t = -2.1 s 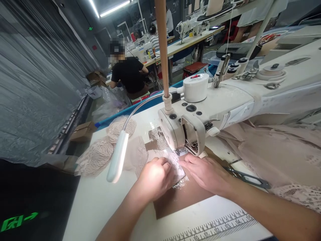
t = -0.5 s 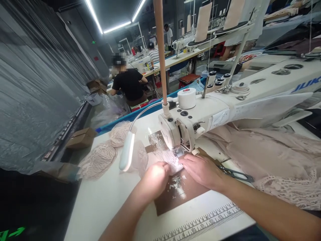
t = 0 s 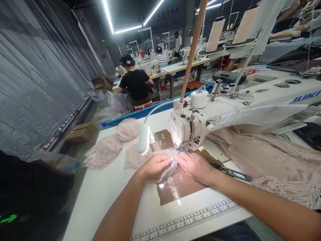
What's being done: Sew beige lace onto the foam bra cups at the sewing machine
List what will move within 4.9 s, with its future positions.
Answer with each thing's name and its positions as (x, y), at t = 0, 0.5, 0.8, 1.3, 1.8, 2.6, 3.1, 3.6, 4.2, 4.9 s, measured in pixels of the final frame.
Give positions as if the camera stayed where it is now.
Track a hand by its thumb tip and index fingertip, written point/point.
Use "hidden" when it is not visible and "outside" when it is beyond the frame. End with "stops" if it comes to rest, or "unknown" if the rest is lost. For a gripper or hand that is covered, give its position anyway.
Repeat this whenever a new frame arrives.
foam bra cup with beige lace: (167, 166) (174, 165) (171, 165) (168, 161) (163, 156) (158, 150) (159, 153) (175, 183) (176, 190) (177, 192)
black thread snips: (232, 173) (232, 173) (232, 173) (232, 173) (232, 173) (232, 173) (219, 168) (223, 166) (193, 165) (186, 162)
left hand: (174, 160)/(166, 168) (179, 175)/(178, 173) (183, 171)/(185, 164) (182, 168)/(183, 160) (174, 163)/(180, 158) (166, 158)/(173, 151) (167, 164)/(172, 166) (175, 170)/(170, 150) (180, 170)/(176, 170) (182, 171)/(182, 171)
right hand: (181, 161)/(176, 159) (201, 183)/(191, 180) (201, 177)/(194, 178) (198, 174)/(193, 176) (196, 170)/(186, 167) (192, 164)/(181, 159) (231, 175)/(214, 168) (225, 169)/(210, 162) (189, 166)/(180, 164) (182, 164)/(181, 166)

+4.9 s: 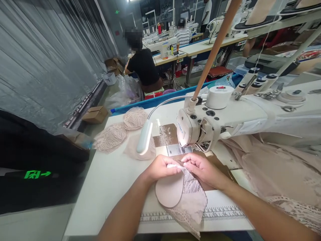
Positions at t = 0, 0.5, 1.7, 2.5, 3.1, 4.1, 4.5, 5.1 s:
foam bra cup with beige lace: (174, 189) (178, 178) (174, 169) (171, 163) (175, 183) (182, 178) (181, 174) (183, 176)
black thread snips: (188, 164) (197, 164) (192, 164) (192, 163) (195, 168) (199, 163) (193, 163) (193, 162)
left hand: (182, 171)/(182, 170) (168, 155)/(170, 152) (176, 159)/(181, 155) (178, 160)/(180, 149) (165, 171)/(163, 160) (181, 153)/(178, 153) (176, 149)/(175, 152) (184, 168)/(185, 155)
right hand: (183, 164)/(182, 165) (191, 165)/(189, 164) (196, 164)/(185, 157) (192, 163)/(184, 158) (188, 165)/(181, 160) (194, 163)/(194, 167) (195, 165)/(185, 157) (194, 163)/(186, 157)

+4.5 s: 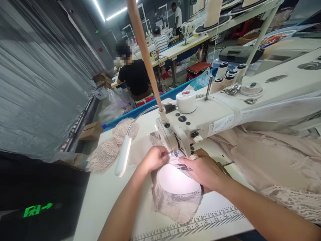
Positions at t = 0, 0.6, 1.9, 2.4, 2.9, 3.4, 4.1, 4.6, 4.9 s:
foam bra cup with beige lace: (177, 181) (179, 183) (164, 175) (163, 175) (164, 176) (164, 175) (163, 173) (165, 176) (167, 198)
black thread snips: (186, 167) (185, 167) (184, 170) (184, 171) (183, 169) (185, 172) (187, 169) (184, 172) (185, 191)
left hand: (167, 156)/(167, 159) (177, 174)/(177, 160) (177, 169)/(178, 161) (176, 169)/(178, 162) (176, 169)/(177, 161) (175, 169)/(178, 162) (172, 166)/(176, 158) (172, 171)/(170, 160) (161, 169)/(166, 169)
right hand: (189, 168)/(179, 162) (188, 167)/(179, 162) (189, 167)/(180, 164) (189, 169)/(178, 165) (190, 167)/(180, 163) (189, 169)/(180, 165) (187, 166)/(180, 163) (186, 169)/(175, 167) (185, 185)/(174, 186)

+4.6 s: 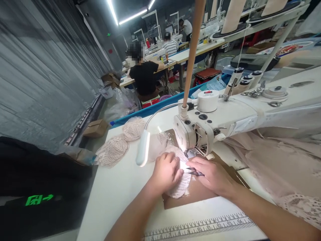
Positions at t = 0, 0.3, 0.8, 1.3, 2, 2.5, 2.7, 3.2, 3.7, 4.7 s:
foam bra cup with beige lace: (177, 174) (181, 194) (198, 189) (219, 210) stops
foam bra cup with beige lace: (155, 146) (155, 146) (159, 166) (169, 207) (171, 197) (175, 198) (173, 197) (171, 198) (173, 200) (179, 188)
black thread snips: (196, 173) (198, 191) (205, 192) (189, 170) (189, 170) (189, 168) (189, 170) (187, 166) (187, 173) (194, 168)
left hand: (182, 171)/(180, 160) (174, 166)/(178, 168) (164, 151)/(165, 154) (178, 172)/(177, 175) (166, 176)/(164, 171) (178, 176)/(173, 175) (174, 173)/(169, 173) (178, 172)/(177, 172) (182, 177)/(177, 179) (170, 166)/(166, 168)
right hand: (198, 169)/(186, 167) (197, 185)/(186, 185) (212, 192)/(207, 195) (181, 175)/(191, 177) (180, 173)/(181, 175) (180, 170)/(183, 175) (180, 172)/(187, 178) (185, 165)/(179, 166) (181, 173)/(179, 173) (191, 169)/(194, 171)

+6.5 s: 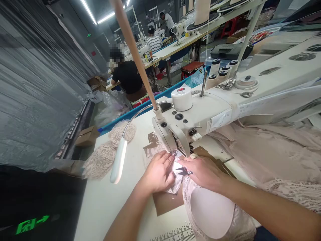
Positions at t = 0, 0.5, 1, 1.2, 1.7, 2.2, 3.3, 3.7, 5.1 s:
foam bra cup with beige lace: (212, 211) (212, 211) (212, 211) (212, 211) (212, 211) (186, 193) hidden hidden hidden
foam bra cup with beige lace: (168, 172) (164, 169) (164, 167) (164, 166) (161, 162) (155, 179) hidden hidden hidden
black thread snips: (186, 172) (187, 173) (186, 172) (186, 172) (190, 176) (197, 181) (224, 160) (294, 151) hidden
left hand: (172, 173)/(175, 158) (171, 173)/(177, 161) (170, 169)/(176, 158) (170, 169)/(176, 158) (165, 167)/(171, 154) (152, 181)/(152, 173) (117, 177)/(114, 164) (166, 208)/(162, 187) outside

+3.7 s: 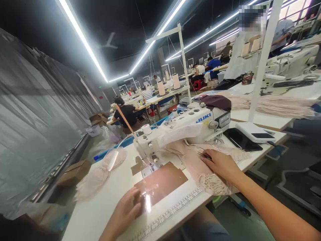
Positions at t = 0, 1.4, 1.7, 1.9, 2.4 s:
black thread snips: (206, 156) hidden (165, 190) (143, 201) (139, 201)
foam bra cup with beige lace: hidden (153, 217) (131, 224) (129, 229) (130, 230)
left hand: (140, 203)/(140, 191) (133, 229)/(142, 229) (125, 207)/(129, 201) (132, 207)/(137, 198) (137, 214)/(141, 200)

